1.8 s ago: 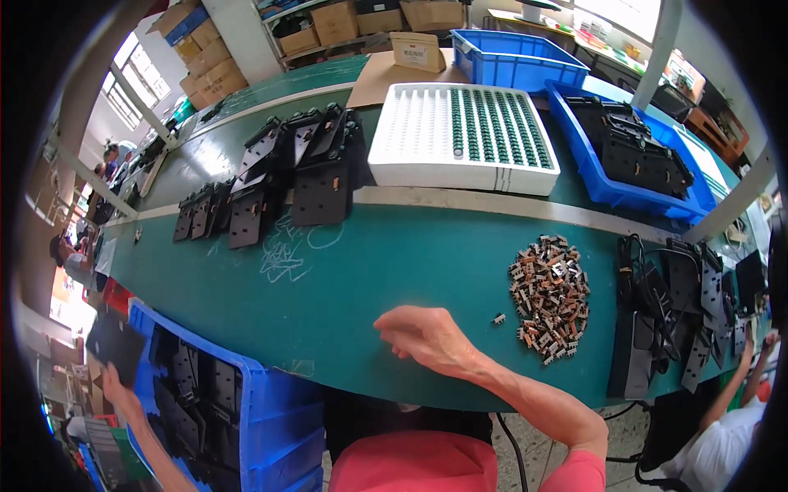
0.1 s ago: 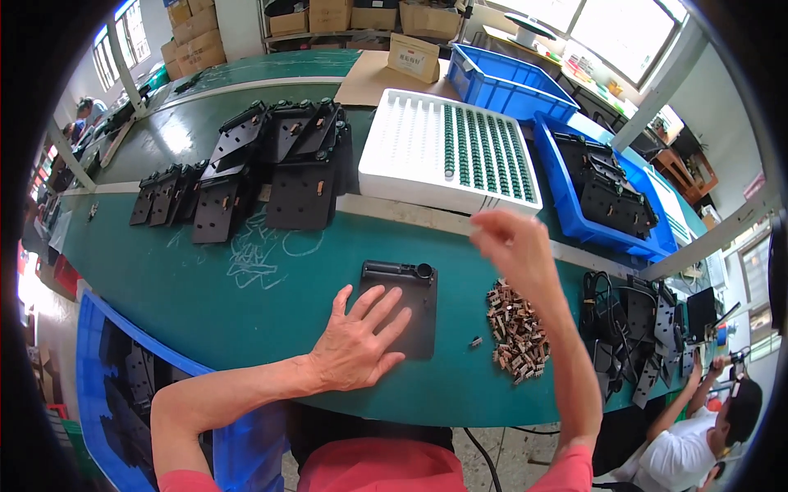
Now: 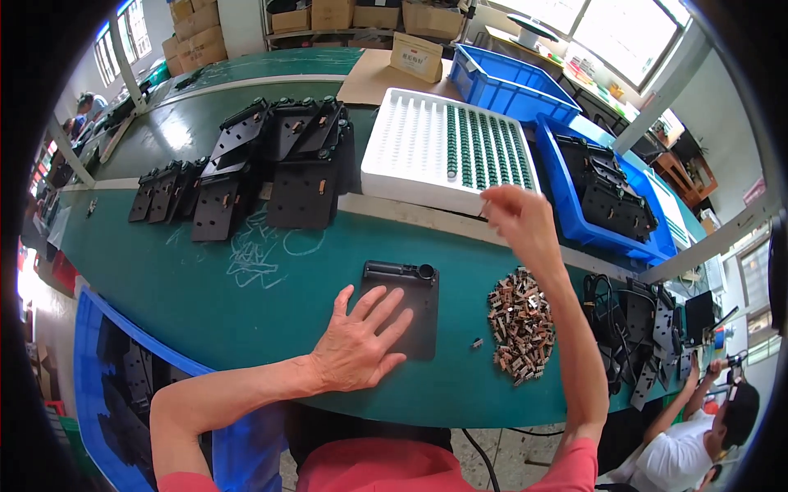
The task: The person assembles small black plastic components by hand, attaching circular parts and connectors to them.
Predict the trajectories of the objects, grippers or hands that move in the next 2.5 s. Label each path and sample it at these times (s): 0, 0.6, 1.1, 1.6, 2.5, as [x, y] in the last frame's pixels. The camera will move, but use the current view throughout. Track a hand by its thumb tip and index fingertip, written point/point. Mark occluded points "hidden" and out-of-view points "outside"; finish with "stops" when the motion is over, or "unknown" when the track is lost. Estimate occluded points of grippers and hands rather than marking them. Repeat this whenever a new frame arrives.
small round green and silver part: [452, 176] [451, 176] [452, 176] [462, 158] [440, 259]
right hand: [489, 209]/[486, 197] [456, 173]/[453, 167] [456, 171]/[456, 167] [463, 164]/[466, 160] [446, 255]/[446, 254]

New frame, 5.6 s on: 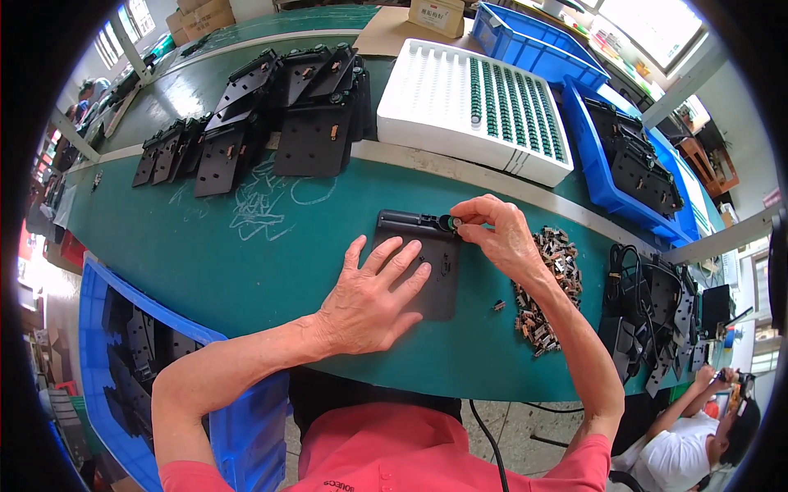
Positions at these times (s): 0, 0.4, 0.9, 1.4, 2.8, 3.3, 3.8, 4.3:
small brown and metal connector: [499, 305] [499, 305] [499, 305] [499, 305] [499, 305] [499, 305] [477, 292] [451, 277]
right hand: [460, 230]/[455, 214] [453, 225]/[449, 210] [454, 228]/[449, 214] [454, 228]/[451, 213] [450, 224]/[449, 213] [493, 252]/[485, 238] [502, 312]/[501, 304] [462, 285]/[451, 268]

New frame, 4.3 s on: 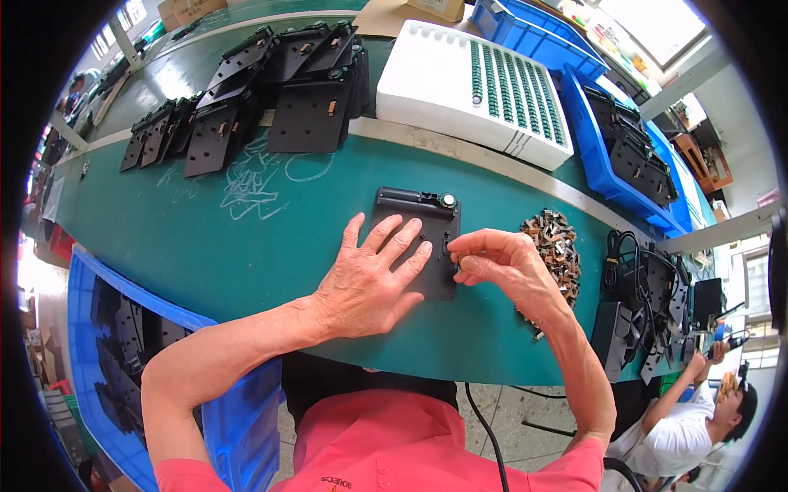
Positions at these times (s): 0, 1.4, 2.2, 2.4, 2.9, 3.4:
small round green and silver part: [448, 200] [448, 200] [448, 200] [448, 200] [448, 200] [437, 188]
small brown and metal connector: [453, 256] [445, 244] [442, 241] [442, 241] [442, 241] [440, 233]
right hand: [462, 265]/[451, 248] [451, 253]/[450, 236] [459, 258]/[460, 233] [459, 270]/[464, 248] [457, 273]/[460, 267] [466, 272]/[456, 265]

